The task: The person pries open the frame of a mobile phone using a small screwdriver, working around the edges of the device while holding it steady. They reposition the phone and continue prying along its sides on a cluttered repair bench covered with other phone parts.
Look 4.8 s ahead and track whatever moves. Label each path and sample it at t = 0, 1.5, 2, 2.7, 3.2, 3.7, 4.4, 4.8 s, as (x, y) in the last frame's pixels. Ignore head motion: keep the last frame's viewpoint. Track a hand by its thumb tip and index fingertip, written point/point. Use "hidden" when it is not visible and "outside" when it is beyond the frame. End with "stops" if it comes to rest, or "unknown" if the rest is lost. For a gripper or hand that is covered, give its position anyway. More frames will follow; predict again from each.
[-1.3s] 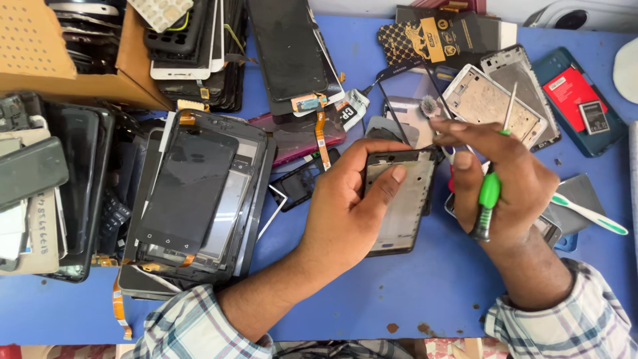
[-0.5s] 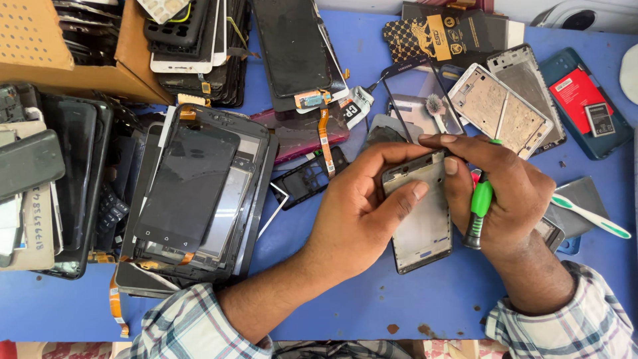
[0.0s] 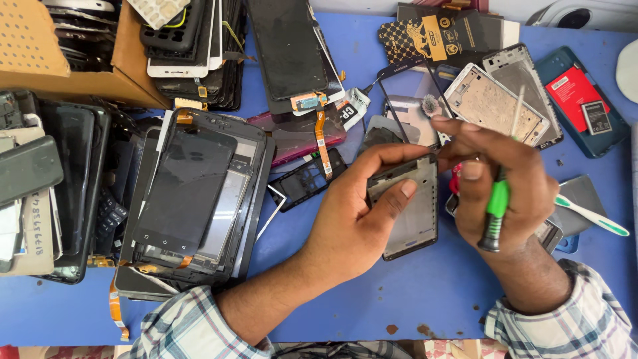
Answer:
black phone frame with grey metal plate: (404, 207) (439, 197) (400, 190) (418, 192) (435, 182) (443, 174) (411, 179) (417, 188)
small green-handled screwdriver: (499, 192) (491, 228) (443, 218) (467, 220) (488, 205) (493, 198) (448, 202) (457, 216)
left hand: (413, 185)/(421, 155) (442, 178)/(453, 152) (401, 171)/(409, 147) (416, 176)/(424, 150) (435, 164)/(441, 141) (441, 158)/(448, 134) (408, 164)/(414, 141) (413, 174)/(421, 150)
right hand: (473, 157)/(477, 131) (458, 204)/(474, 193) (411, 193)/(421, 184) (428, 191)/(439, 185) (449, 178)/(461, 169) (453, 174)/(465, 165) (417, 181)/(427, 171) (423, 194)/(433, 188)

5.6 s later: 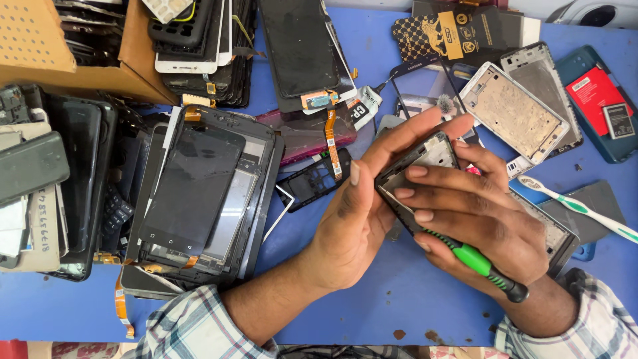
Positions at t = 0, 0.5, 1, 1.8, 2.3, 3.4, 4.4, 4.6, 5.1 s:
black phone frame with grey metal plate: (429, 191) (401, 185) (397, 190) (391, 195) (409, 194) (429, 209) (416, 218) (408, 221) (408, 219)
small green-handled screwdriver: (466, 253) (441, 237) (429, 242) (423, 248) (444, 242) (466, 265) (452, 275) (446, 271) (442, 269)
left hand: (352, 167)/(430, 122) (327, 168)/(419, 128) (320, 161)/(411, 142) (314, 165)/(405, 147) (334, 167)/(421, 147) (347, 186)/(434, 161) (335, 189)/(421, 169) (332, 194)/(415, 166) (334, 188)/(415, 167)
right hand: (411, 229)/(429, 217) (390, 213)/(408, 203) (385, 217)/(398, 210) (379, 216)/(389, 214) (393, 209)/(408, 204) (410, 227)/(426, 226) (403, 241)/(421, 236) (401, 227)/(418, 226) (396, 225)/(414, 223)

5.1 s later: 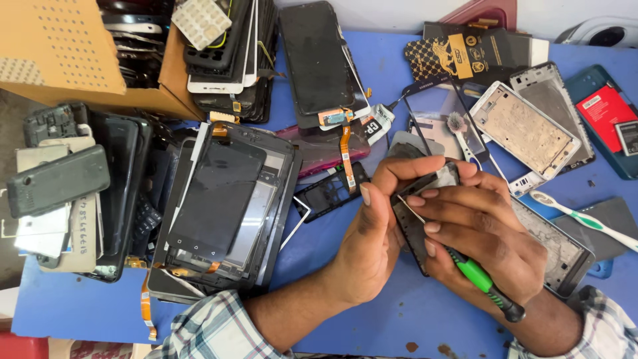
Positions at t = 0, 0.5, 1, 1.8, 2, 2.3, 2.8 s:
black phone frame with grey metal plate: (434, 217) (480, 236) (520, 248) (548, 250) (554, 253) (562, 248) (565, 281)
small green-handled screwdriver: (469, 268) (527, 310) (582, 325) (597, 328) (611, 320) (627, 316) (627, 333)
left hand: (362, 186)/(439, 169) (383, 194)/(478, 169) (411, 198)/(511, 165) (446, 202)/(533, 170) (458, 200)/(538, 171) (470, 194)/(544, 171) (482, 235)/(547, 197)
right hand: (421, 225)/(439, 223) (450, 256)/(477, 250) (487, 259)/(527, 253) (507, 268)/(546, 260) (522, 256)/(564, 249) (537, 253)/(584, 247) (539, 270)/(587, 264)

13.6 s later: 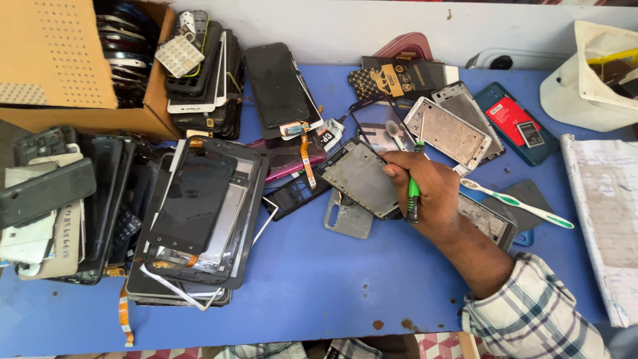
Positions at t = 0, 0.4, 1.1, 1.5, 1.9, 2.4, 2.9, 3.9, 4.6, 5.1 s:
black phone frame with grey metal plate: (365, 179) (364, 182) (362, 182) (362, 177) (361, 168) (379, 174) (451, 147) (363, 117) (347, 114) (361, 104)
small green-handled screwdriver: (414, 183) (414, 186) (411, 185) (411, 181) (410, 171) (433, 179) (493, 154) (404, 129) (371, 141) (387, 130)
right hand: (383, 166)/(388, 157) (382, 169)/(387, 159) (381, 170)/(385, 160) (381, 164)/(383, 156) (381, 155)/(384, 146) (405, 158)/(405, 149) (476, 132)/(474, 123) (397, 112)/(383, 109) (353, 130)/(355, 107) (367, 128)/(369, 107)

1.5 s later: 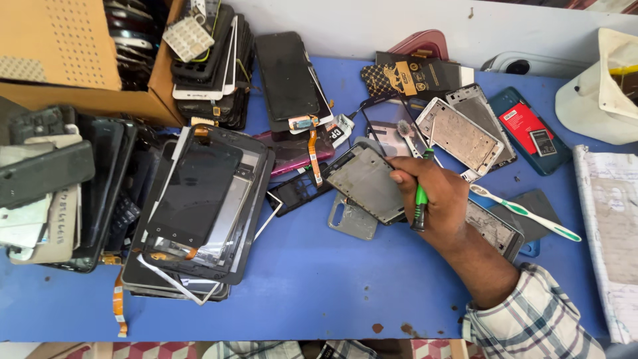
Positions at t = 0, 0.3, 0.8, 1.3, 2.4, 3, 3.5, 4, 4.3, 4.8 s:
black phone frame with grey metal plate: (370, 183) (369, 174) (389, 183) (469, 159) (374, 119) (359, 116) (373, 106) (372, 104) (376, 99) (377, 99)
small green-handled screwdriver: (422, 190) (421, 180) (446, 191) (512, 169) (418, 136) (384, 146) (399, 135) (399, 140) (401, 142) (405, 147)
right hand: (390, 171)/(393, 162) (391, 161)/(395, 152) (418, 168)/(419, 158) (496, 144)/(494, 135) (412, 118)/(396, 113) (364, 133)/(368, 109) (377, 131)/(381, 109) (376, 133)/(381, 112) (379, 132)/(383, 111) (382, 135)/(387, 117)

